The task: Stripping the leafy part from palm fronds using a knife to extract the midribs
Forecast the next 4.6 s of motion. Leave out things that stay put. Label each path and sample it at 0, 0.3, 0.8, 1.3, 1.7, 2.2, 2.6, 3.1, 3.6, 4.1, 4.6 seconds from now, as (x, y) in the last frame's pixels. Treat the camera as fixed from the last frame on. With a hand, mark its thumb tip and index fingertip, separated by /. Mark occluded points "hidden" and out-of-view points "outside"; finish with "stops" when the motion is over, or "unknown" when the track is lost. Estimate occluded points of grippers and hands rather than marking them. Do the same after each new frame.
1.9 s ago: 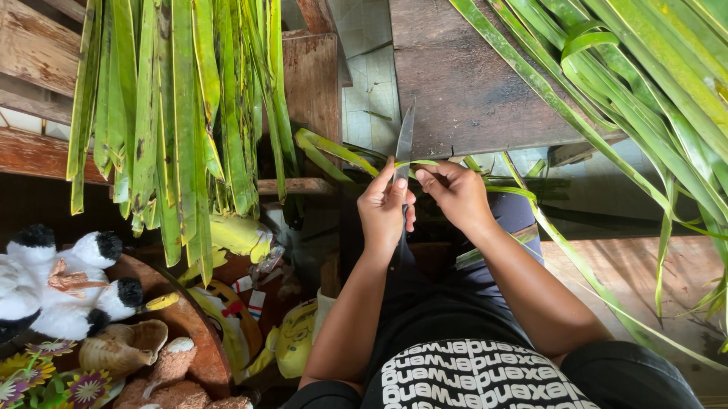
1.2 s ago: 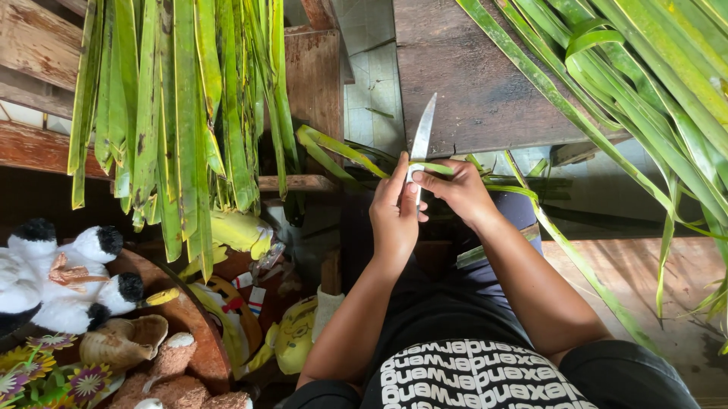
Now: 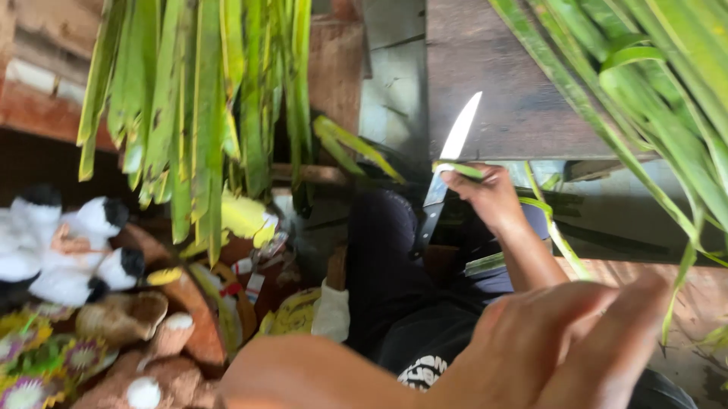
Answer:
kitchen knife with black handle: (441, 176) (453, 177) (458, 174) (447, 174) (435, 170) (445, 179) (437, 162) (458, 180) (464, 185) (450, 174) (450, 173)
thin palm leaf midrib: (489, 180) (497, 178) (509, 184) (557, 241) (554, 239) (560, 242) (564, 245) (560, 244) (547, 244) (539, 248) (538, 249)
left hand: (638, 292)/(587, 385) (458, 204)/(432, 138) (459, 188)/(443, 155) (448, 186)/(441, 152) (437, 176)/(427, 146) (445, 179)/(441, 152) (440, 171)/(431, 131) (457, 190)/(450, 154) (464, 193)/(464, 160) (450, 179)/(446, 148) (450, 179)/(446, 148)
right hand: (449, 179)/(448, 177) (456, 172)/(461, 173) (456, 172)/(462, 182) (470, 183)/(467, 178) (473, 183)/(468, 178) (486, 185)/(480, 181) (493, 183)/(488, 177) (485, 169)/(478, 169) (481, 179)/(471, 178) (472, 186)/(462, 181) (466, 188)/(459, 176)

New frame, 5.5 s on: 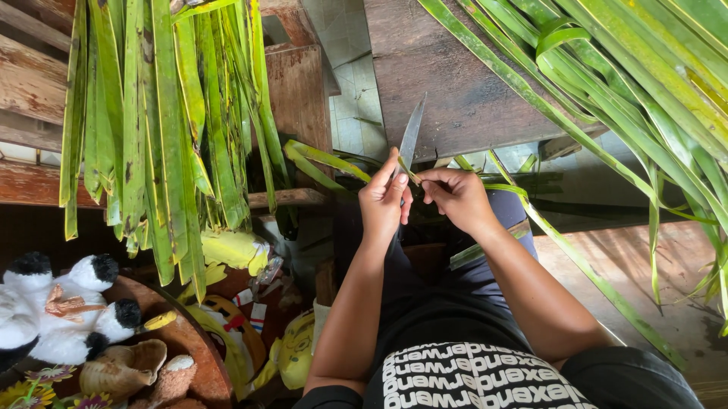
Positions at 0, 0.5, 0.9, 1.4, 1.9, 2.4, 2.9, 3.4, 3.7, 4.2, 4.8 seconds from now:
kitchen knife with black handle: (402, 170) (390, 169) (417, 181) (420, 185) (404, 177) (408, 179) (414, 178) (402, 174) (397, 169) (433, 185) (404, 173)
thin palm leaf midrib: (500, 235) (516, 236) (514, 236) (510, 233) (504, 231) (504, 230) (512, 234) (538, 236) (540, 237) (538, 239) (534, 237)
left hand: (403, 176)/(395, 152) (392, 172)/(370, 138) (417, 184)/(400, 152) (419, 187)/(413, 158) (402, 178)/(395, 153) (406, 178)/(401, 158) (413, 178)/(407, 157) (402, 168)/(393, 149) (397, 164)/(389, 142) (431, 184)/(425, 159) (404, 169)/(396, 151)
right hand: (428, 187)/(419, 178) (446, 182)/(437, 174) (442, 178)/(433, 170) (438, 180)/(432, 176) (438, 185)/(432, 181) (439, 181)/(433, 177) (435, 179)/(430, 173) (438, 182)/(431, 176) (448, 179)/(445, 174) (449, 180)/(445, 175) (441, 185)/(434, 180)

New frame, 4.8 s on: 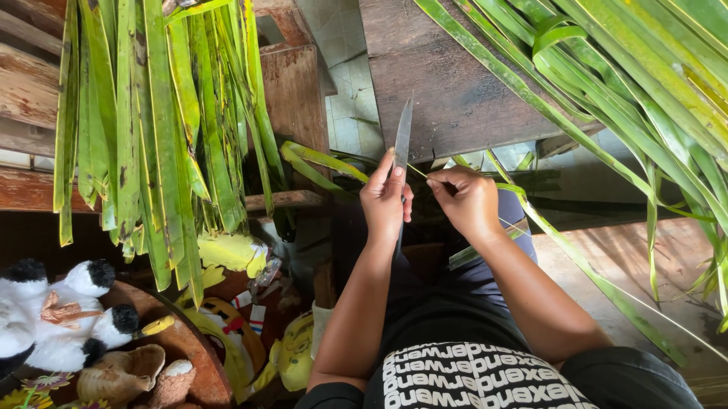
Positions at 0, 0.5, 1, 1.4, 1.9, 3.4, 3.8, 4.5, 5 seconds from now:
kitchen knife with black handle: (399, 173) (412, 178) (424, 181) (406, 170) (421, 178) (405, 173) (409, 179) (426, 185) (417, 182)
thin palm leaf midrib: (530, 235) (534, 234) (534, 236) (531, 235) (523, 238) (513, 232) (517, 234) (514, 232) (508, 235)
left hand: (399, 170)/(391, 151) (412, 177)/(401, 153) (423, 178)/(419, 157) (404, 164)/(398, 147) (422, 177)/(411, 150) (404, 172)/(401, 148) (406, 180)/(402, 159) (426, 186)/(422, 162) (415, 182)/(410, 162)
right hand: (436, 184)/(429, 179) (446, 177)/(441, 171) (442, 177)/(437, 172) (438, 180)/(433, 176) (442, 177)/(436, 173) (442, 185)/(439, 179) (439, 183)/(434, 178) (439, 180)/(433, 175) (440, 185)/(435, 183)

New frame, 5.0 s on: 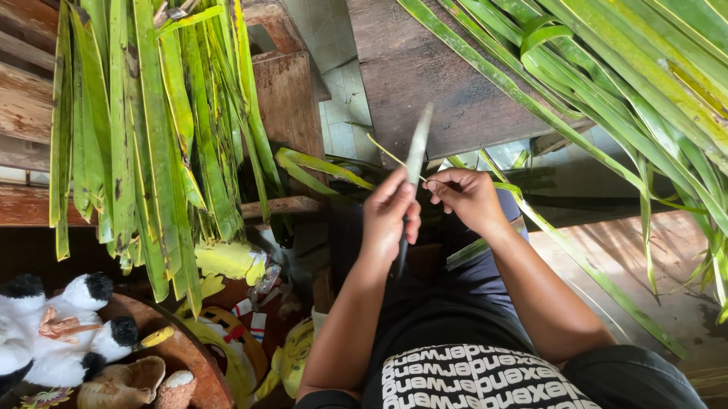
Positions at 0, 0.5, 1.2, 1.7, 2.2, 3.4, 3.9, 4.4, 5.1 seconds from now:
kitchen knife with black handle: (411, 185) (368, 186) (358, 244) (364, 214) (378, 183) (365, 181) (368, 190) (354, 171) (333, 174)
thin palm leaf midrib: (503, 235) (549, 239) (462, 167) (404, 112) (379, 81) hidden hidden hidden hidden
long narrow green leaf strip: (569, 249) (569, 249) (569, 249) (569, 249) (569, 249) (569, 249) (448, 129) (384, 86) hidden
left hand: (409, 186)/(404, 166) (362, 181)/(356, 164) (361, 265)/(359, 247) (376, 223)/(372, 211) (393, 182)/(385, 173) (378, 185)/(372, 177) (378, 189)/(373, 177) (359, 179)/(356, 166) (339, 179)/(336, 164)
right hand: (434, 188)/(429, 186) (440, 197)/(434, 192) (391, 241)/(381, 243) (388, 191)/(395, 177) (389, 153)/(386, 155) (410, 140)/(399, 130) (429, 135)/(428, 130) (392, 138)/(385, 115) (394, 175)/(393, 169)

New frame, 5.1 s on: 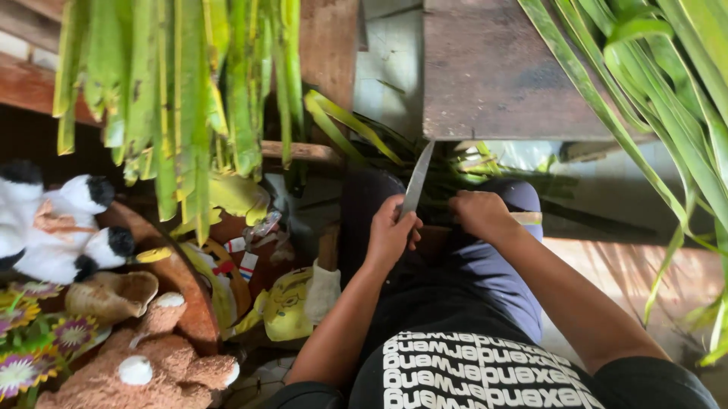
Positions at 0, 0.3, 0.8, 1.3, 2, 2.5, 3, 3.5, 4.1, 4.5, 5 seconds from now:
kitchen knife with black handle: (407, 209) (397, 209) (390, 225) (389, 225) (431, 244) (448, 252) (446, 206) (438, 191) (432, 246) (467, 254) (472, 259)
green palm leaflet with dark spots: hidden hidden (377, 146) (380, 162) (411, 96) (435, 115) (406, 148) (374, 118) (402, 144) (391, 148) (398, 149)
left hand: (412, 214)/(411, 200) (401, 210)/(395, 198) (395, 229)/(390, 216) (393, 226)/(386, 215) (429, 247)/(432, 240) (446, 259)/(451, 253) (434, 204)/(448, 204) (445, 196)/(436, 191) (432, 246)/(432, 241) (464, 257)/(462, 235) (469, 263)/(471, 238)
right hand: (460, 218)/(460, 211) (441, 172)/(442, 174) (368, 168)/(369, 162) (355, 180)/(363, 178) (517, 236)/(504, 239) (518, 251)/(506, 248) (516, 277)/(509, 279) (511, 275)/(505, 278) (474, 241)/(466, 238) (478, 245)/(471, 241) (482, 247)/(482, 246)

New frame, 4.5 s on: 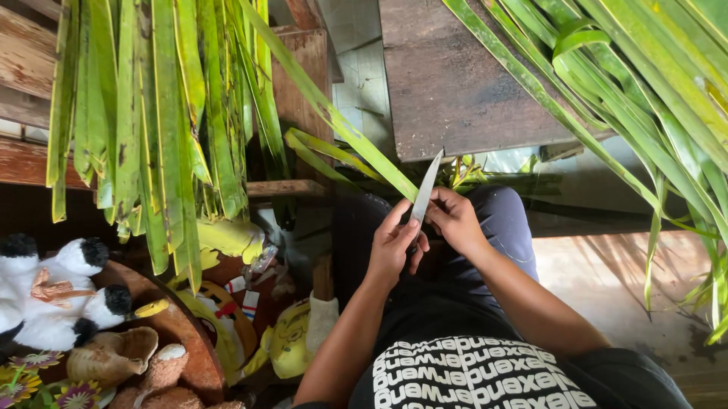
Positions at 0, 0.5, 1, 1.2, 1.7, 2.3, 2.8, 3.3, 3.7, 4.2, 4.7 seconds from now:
kitchen knife with black handle: (416, 218) (420, 223) (422, 223) (422, 221) (421, 222) (426, 212) (398, 190) (426, 197) (426, 198) (396, 184) (414, 188)
green palm leaflet with dark spots: (324, 110) (330, 109) (339, 107) (341, 101) (335, 110) (341, 100) (341, 117) (371, 113) (373, 123) (362, 138) (379, 140)
left hand: (412, 222)/(410, 198) (418, 227)/(419, 201) (417, 228)/(421, 204) (416, 227)/(421, 204) (415, 228)/(423, 206) (421, 220)/(422, 197) (397, 195)/(391, 168) (422, 209)/(420, 180) (422, 208)/(423, 182) (395, 193)/(389, 167) (413, 200)/(407, 175)
right hand: (428, 207)/(421, 204) (430, 209)/(431, 207) (432, 206)/(432, 206) (434, 206)/(434, 206) (437, 208)/(437, 209) (437, 202)/(436, 206) (435, 216)/(434, 225) (431, 193)/(427, 192) (436, 199)/(432, 201) (440, 222)/(438, 228) (424, 198)/(420, 197)

